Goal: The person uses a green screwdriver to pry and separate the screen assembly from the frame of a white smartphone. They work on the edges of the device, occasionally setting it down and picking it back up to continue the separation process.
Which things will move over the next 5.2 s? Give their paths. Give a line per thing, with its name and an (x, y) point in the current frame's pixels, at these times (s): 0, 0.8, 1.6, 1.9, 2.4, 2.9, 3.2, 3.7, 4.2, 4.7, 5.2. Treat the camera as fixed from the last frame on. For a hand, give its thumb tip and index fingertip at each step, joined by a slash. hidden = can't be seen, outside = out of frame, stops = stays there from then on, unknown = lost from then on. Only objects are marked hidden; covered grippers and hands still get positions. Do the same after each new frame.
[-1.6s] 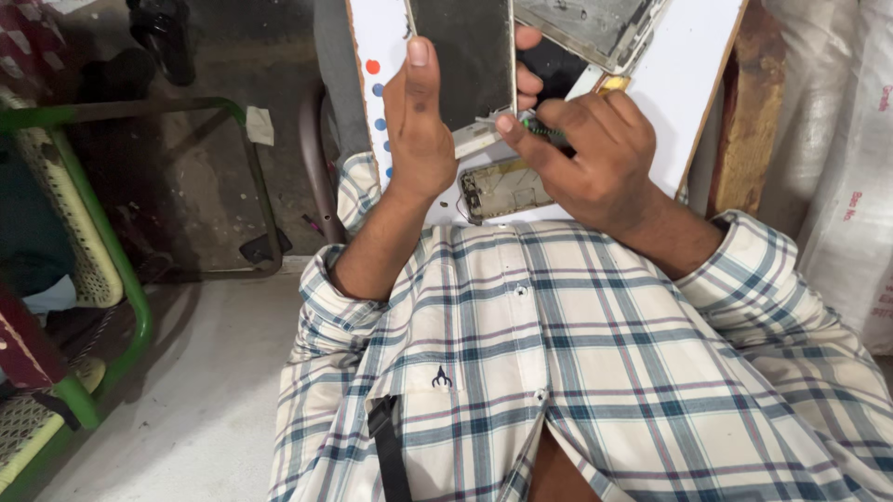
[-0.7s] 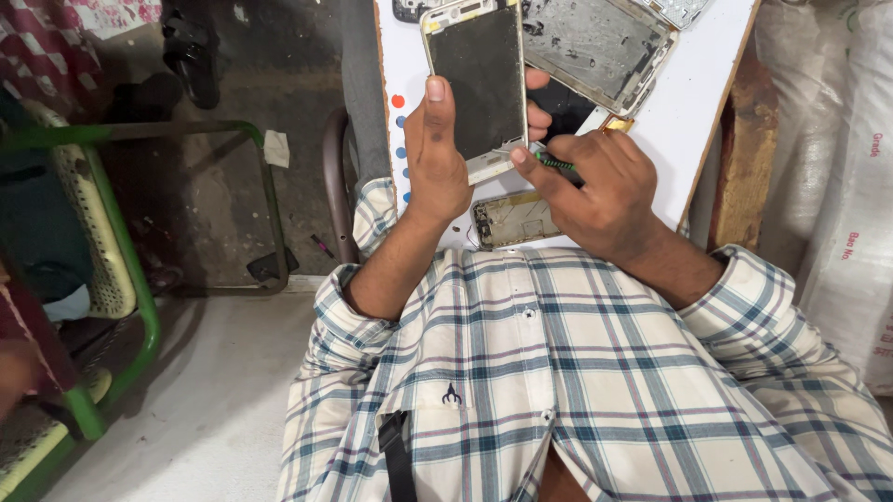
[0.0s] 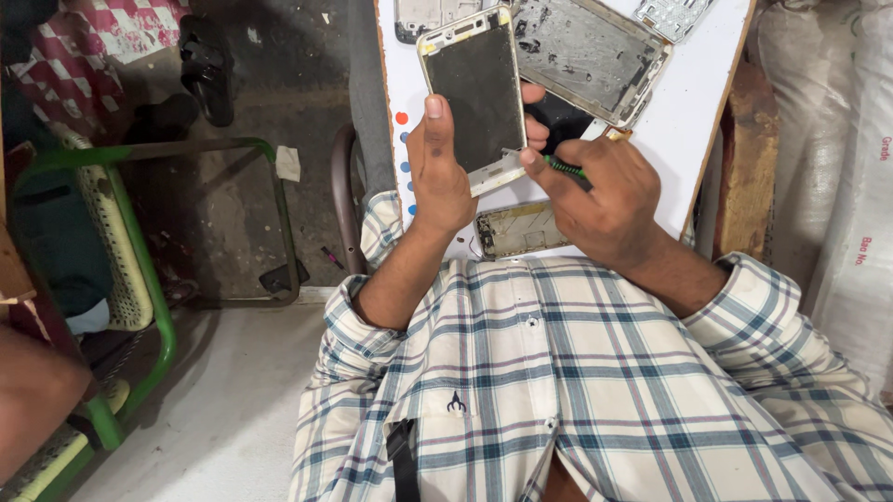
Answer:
right hand: (543, 167)/(523, 156) (532, 166)/(533, 162) (545, 154)/(525, 142) (545, 158)/(526, 144) (546, 161)/(527, 145) (530, 166)/(521, 157) (530, 166)/(517, 159) (531, 172)/(505, 163) (532, 159)/(530, 156) (529, 161)/(540, 165) (530, 177)/(504, 166)

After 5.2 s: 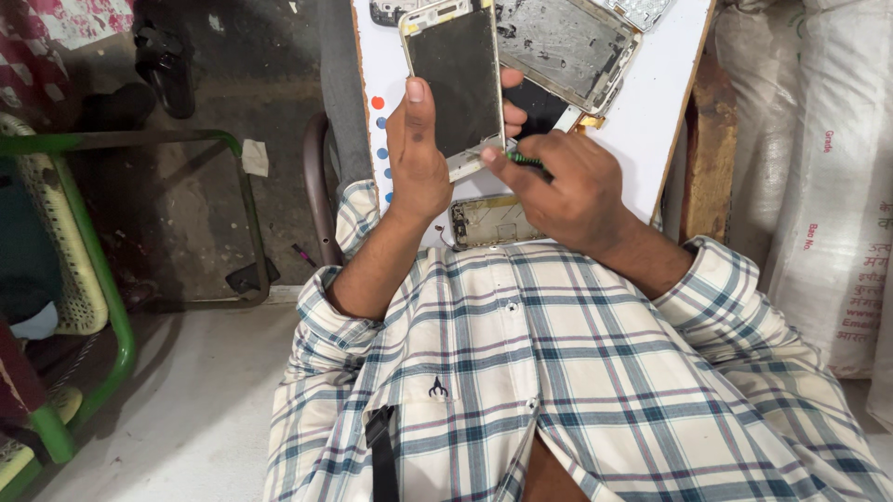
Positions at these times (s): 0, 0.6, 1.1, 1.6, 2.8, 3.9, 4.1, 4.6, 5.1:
green screwdriver: (527, 162) (532, 159) (522, 165) (538, 156) (541, 152) (557, 142) (551, 146) (555, 138) (561, 139)
left hand: (403, 84)/(494, 77) (406, 86)/(495, 80) (408, 90)/(496, 83) (408, 90)/(496, 84) (425, 96)/(456, 38) (421, 95)/(450, 36) (418, 96)/(445, 37) (428, 93)/(456, 35) (428, 106)/(491, 73)
right hand: (510, 165)/(484, 154) (514, 159)/(486, 147) (503, 175)/(485, 165) (516, 156)/(498, 145) (515, 157)/(504, 140) (539, 143)/(515, 116) (538, 145)/(507, 120) (536, 136)/(511, 110) (530, 134)/(520, 118)

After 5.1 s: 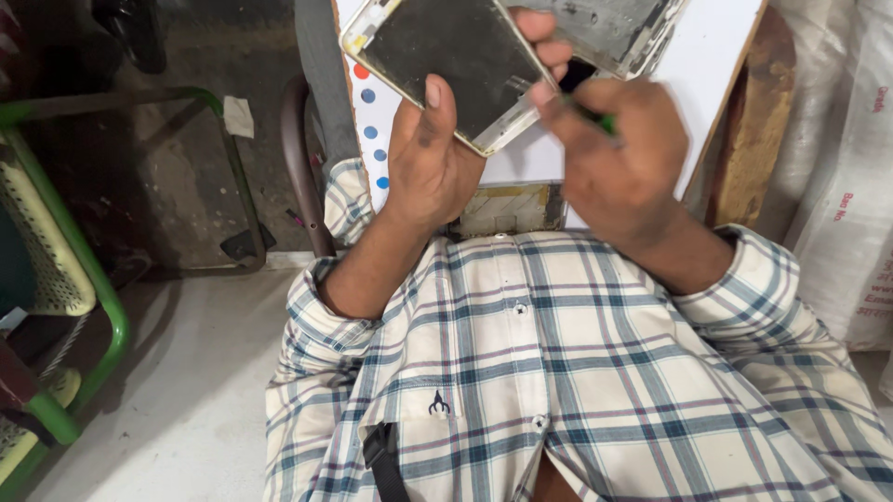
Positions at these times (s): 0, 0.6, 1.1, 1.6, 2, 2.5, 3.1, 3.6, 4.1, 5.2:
white smartphone frame: (449, 59) (448, 76) (475, 154) (452, 123) (429, 107) (424, 106) (435, 114) (412, 96) (421, 104) (419, 108)
green screwdriver: (589, 117) (619, 149) (637, 170) (575, 176) (567, 169) (553, 162) (558, 173) (537, 182) (540, 195) (556, 181)
left hand: (426, 83)/(504, 33) (417, 144)/(479, 4) (445, 221)/(515, 79) (406, 174)/(480, 61) (391, 163)/(451, 52) (386, 151)/(445, 58) (397, 161)/(451, 66) (371, 150)/(445, 54) (372, 152)/(451, 67) (380, 165)/(446, 70)
right hand: (551, 109)/(540, 93) (586, 146)/(557, 126) (576, 174)/(584, 157) (530, 188)/(530, 165) (532, 180)/(510, 159) (525, 177)/(499, 151) (526, 187)/(510, 159) (508, 194)/(498, 177) (515, 194)/(493, 181) (514, 191)/(499, 166)

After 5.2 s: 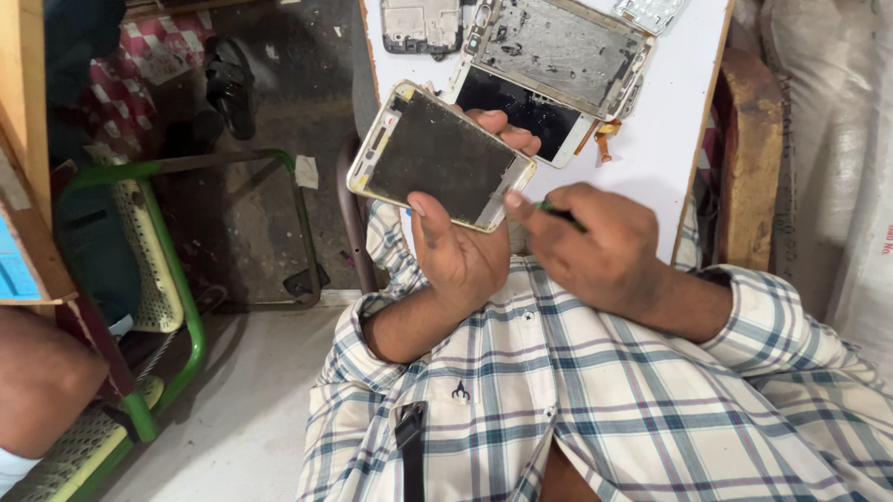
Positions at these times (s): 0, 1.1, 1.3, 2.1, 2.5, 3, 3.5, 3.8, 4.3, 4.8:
white smartphone frame: (438, 158) (441, 155) (443, 154) (443, 147) (447, 142) (441, 138) (478, 455) (323, 201) (306, 172) (484, 154)
green screwdriver: (558, 213) (534, 226) (555, 214) (555, 203) (540, 218) (695, 107) (758, 57) (782, 57) (815, 142) (620, 252)
left hand: (406, 203)/(459, 128) (406, 195)/(480, 131) (409, 194)/(477, 128) (409, 180)/(478, 126) (413, 175)/(476, 120) (402, 164)/(464, 103) (384, 351)/(465, 194) (314, 233)/(333, 142) (281, 197)/(283, 120) (488, 166)/(509, 107)
right hand: (523, 222)/(507, 202) (506, 237)/(510, 234) (528, 223)/(509, 200) (532, 212)/(508, 186) (518, 227)/(494, 207) (681, 102)/(689, 64) (733, 80)/(746, 40) (765, 89)/(802, 39) (767, 132)/(758, 91) (566, 241)/(561, 224)

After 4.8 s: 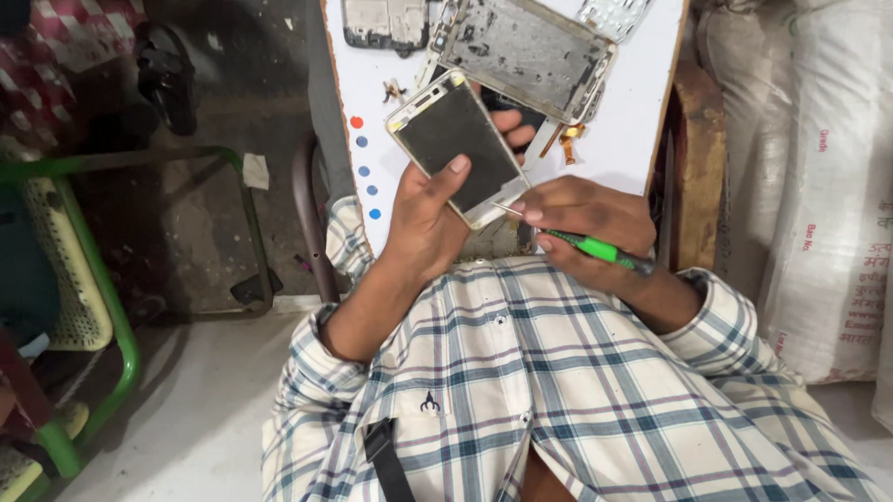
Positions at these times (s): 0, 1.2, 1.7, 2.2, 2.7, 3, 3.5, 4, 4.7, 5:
white smartphone frame: (459, 148) (443, 139) (449, 138) (450, 131) (446, 133) (446, 132) (445, 133) stops
green screwdriver: (589, 245) (581, 207) (575, 216) (575, 215) (585, 208) (584, 209) (576, 214) (587, 207) (576, 204) (574, 206)
left hand: (464, 158)/(483, 103) (434, 128)/(470, 96) (444, 128)/(474, 95) (444, 127)/(472, 91) (437, 124)/(464, 87) (437, 124)/(466, 89) (441, 121)/(471, 95) (438, 122)/(468, 96) (429, 120)/(474, 115) (428, 119)/(472, 112)
right hand: (538, 235)/(533, 218) (525, 192)/(526, 183) (518, 193)/(523, 186) (517, 191)/(520, 183) (532, 186)/(531, 177) (525, 184)/(529, 178) (516, 186)/(511, 177) (530, 179)/(528, 175) (516, 184)/(510, 174) (516, 184)/(511, 176)

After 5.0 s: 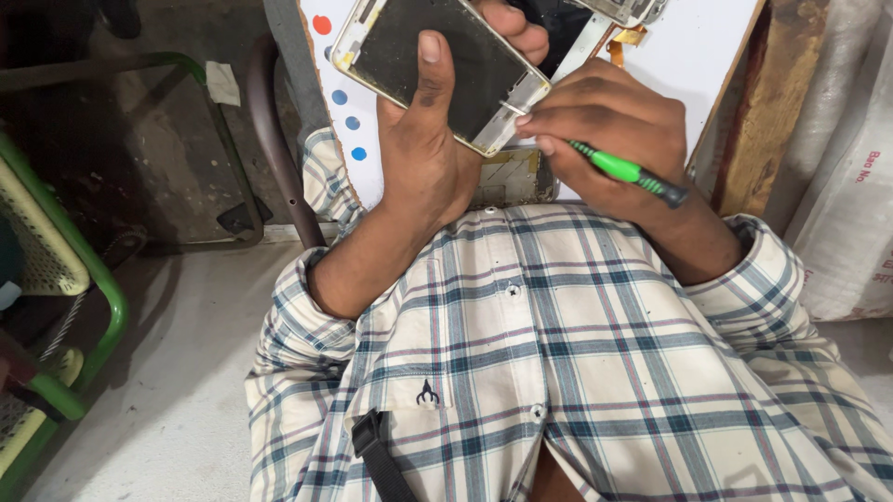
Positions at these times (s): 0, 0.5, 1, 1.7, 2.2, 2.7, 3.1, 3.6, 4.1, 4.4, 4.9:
white smartphone frame: (440, 60) (448, 74) (469, 73) (469, 83) (471, 90) (472, 87) (484, 87) (517, 82) (509, 115) outside outside
green screwdriver: (608, 163) (591, 161) (593, 163) (581, 180) (587, 179) (598, 180) (607, 168) (561, 197) (577, 197) (755, 112) outside
left hand: (425, 41)/(484, 32) (424, 43)/outside (445, 45)/outside (443, 49)/(500, 1) (448, 53)/(498, 7) (452, 54)/(496, 7) (451, 50)/(500, 1) (499, 83)/(551, 12) (483, 228)/(577, 43) (499, 159)/(467, 18) (376, 225)/(322, 188)
right hand: (535, 131)/(530, 122) (530, 130)/(519, 116) (535, 146)/(524, 132) (523, 158)/(512, 147) (530, 155)/(517, 139) (539, 159)/(524, 132) (571, 133)/(552, 118) (501, 196)/(540, 114) (529, 174)/(565, 98) (675, 86)/outside outside

